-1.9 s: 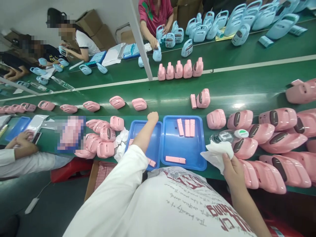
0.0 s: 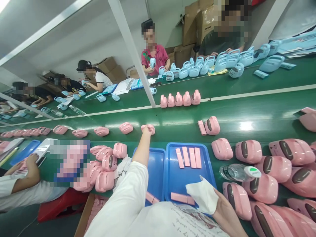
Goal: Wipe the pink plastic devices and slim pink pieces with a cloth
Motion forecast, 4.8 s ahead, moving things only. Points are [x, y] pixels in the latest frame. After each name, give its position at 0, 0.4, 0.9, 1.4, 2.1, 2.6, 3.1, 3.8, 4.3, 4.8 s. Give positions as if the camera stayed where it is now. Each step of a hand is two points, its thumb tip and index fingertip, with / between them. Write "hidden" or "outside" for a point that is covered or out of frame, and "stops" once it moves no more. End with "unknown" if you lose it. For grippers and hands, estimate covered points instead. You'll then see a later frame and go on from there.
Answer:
white wiping cloth: [203, 195] [200, 170] hidden hidden [215, 175] [222, 190] [220, 184] [206, 185] [205, 183] hidden
pink plastic device with handle: [148, 130] [168, 144] [193, 180] [194, 179] [195, 178] [192, 182] [191, 182] [187, 182] [185, 189] [187, 188]
left hand: [157, 121]/[157, 120] [163, 139]/[164, 141] [170, 156]/[185, 160] [177, 177]/[186, 166] [189, 194]/[183, 164] [185, 203]/[190, 180] [187, 205]/[185, 169] [201, 207]/[184, 171] [197, 212]/[179, 177] [192, 216]/[174, 177]
right hand: [210, 188]/[203, 183] [205, 164]/[199, 160] [213, 169]/[196, 161] [205, 171]/[195, 167] [220, 178]/[204, 167] [232, 213]/[213, 179] [218, 197]/[210, 177] [198, 201]/[194, 186] [194, 201]/[191, 182] unknown

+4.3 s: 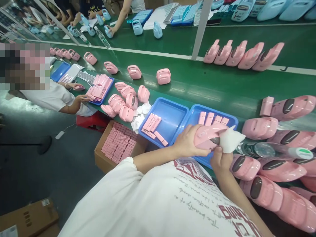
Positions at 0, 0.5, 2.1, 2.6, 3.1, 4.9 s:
white wiping cloth: [231, 140] hidden outside outside hidden [215, 111]
pink plastic device with handle: [209, 136] [216, 135] [207, 119] [212, 115] [217, 122] [194, 86]
clear plastic bottle: [267, 151] [267, 151] outside [308, 160] [270, 144] [270, 144]
slim pink piece: [225, 122] [225, 122] [225, 122] [225, 122] hidden [220, 98]
left hand: [212, 153]/[204, 127] [212, 153]/[201, 124] [191, 114]/[209, 120] [210, 130]/[204, 110] [213, 141]/[200, 116] [184, 97]/[179, 88]

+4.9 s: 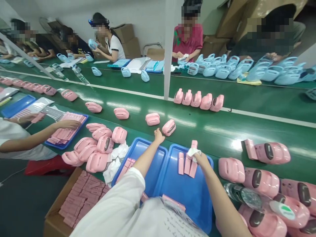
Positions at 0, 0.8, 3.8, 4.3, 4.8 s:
white wiping cloth: [193, 153] [191, 169] hidden hidden [297, 204]
pink plastic device with handle: [153, 119] [153, 128] [163, 206] [168, 201] [167, 198]
clear plastic bottle: [252, 199] [252, 199] hidden hidden [263, 227]
slim pink piece: [194, 145] [207, 211] stops
left hand: [163, 136]/[158, 127] [145, 125]/[147, 121] [156, 210]/[168, 190] [167, 209]/[165, 173] [165, 203]/[164, 172]
right hand: [191, 150]/[192, 155] [191, 166]/[188, 170] unknown

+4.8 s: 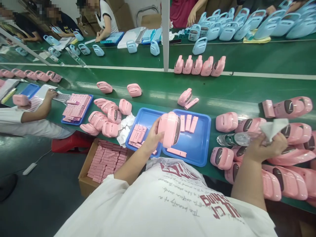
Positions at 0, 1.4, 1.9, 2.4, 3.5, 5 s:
white wiping cloth: [273, 129] [198, 120] [183, 136] [183, 140] [180, 148] [195, 124]
pink plastic device with handle: [169, 130] [179, 141] [185, 150] [189, 156] [177, 129] [178, 136]
left hand: [167, 131]/[166, 117] [177, 139]/[187, 129] [186, 136]/[198, 139] [187, 142]/[194, 148] [171, 124]/[186, 126] [169, 128]/[176, 132]
right hand: [263, 130]/[266, 129] [213, 117]/[193, 110] [197, 139]/[184, 120] [185, 141]/[174, 135] [179, 149]/[176, 136] [187, 123]/[182, 125]

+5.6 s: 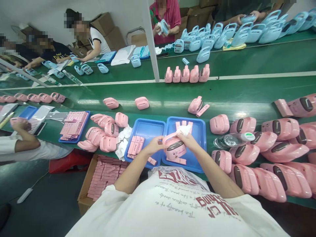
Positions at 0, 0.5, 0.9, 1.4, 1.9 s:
white wiping cloth: [185, 130] [192, 128] [196, 127] [176, 112] [170, 126]
pink plastic device with handle: [174, 145] [158, 103] stops
pink plastic device with handle: [142, 103] [142, 103] [142, 102] [140, 105] [151, 117]
slim pink piece: [190, 126] [189, 128] [189, 130] [168, 100] [168, 100]
left hand: [169, 145]/[166, 142] [158, 107]/[156, 106] [149, 105]/[147, 101] [137, 105]/[139, 104] [151, 112]/[154, 107]

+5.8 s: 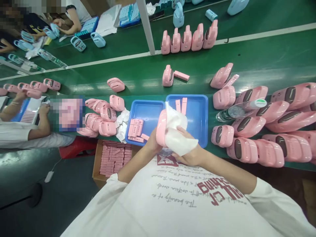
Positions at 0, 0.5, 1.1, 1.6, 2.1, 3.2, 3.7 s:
white wiping cloth: [179, 132] [174, 137] [195, 115] [195, 122] hidden [231, 148] outside
pink plastic device with handle: [165, 129] [168, 130] [173, 131] [177, 126] [171, 124] [213, 148] outside
right hand: [175, 150]/[167, 140] [177, 143]/[169, 132] [204, 115]/[188, 110] [185, 126]/[180, 117] [180, 124]/[171, 121] [221, 152]/[222, 144] outside

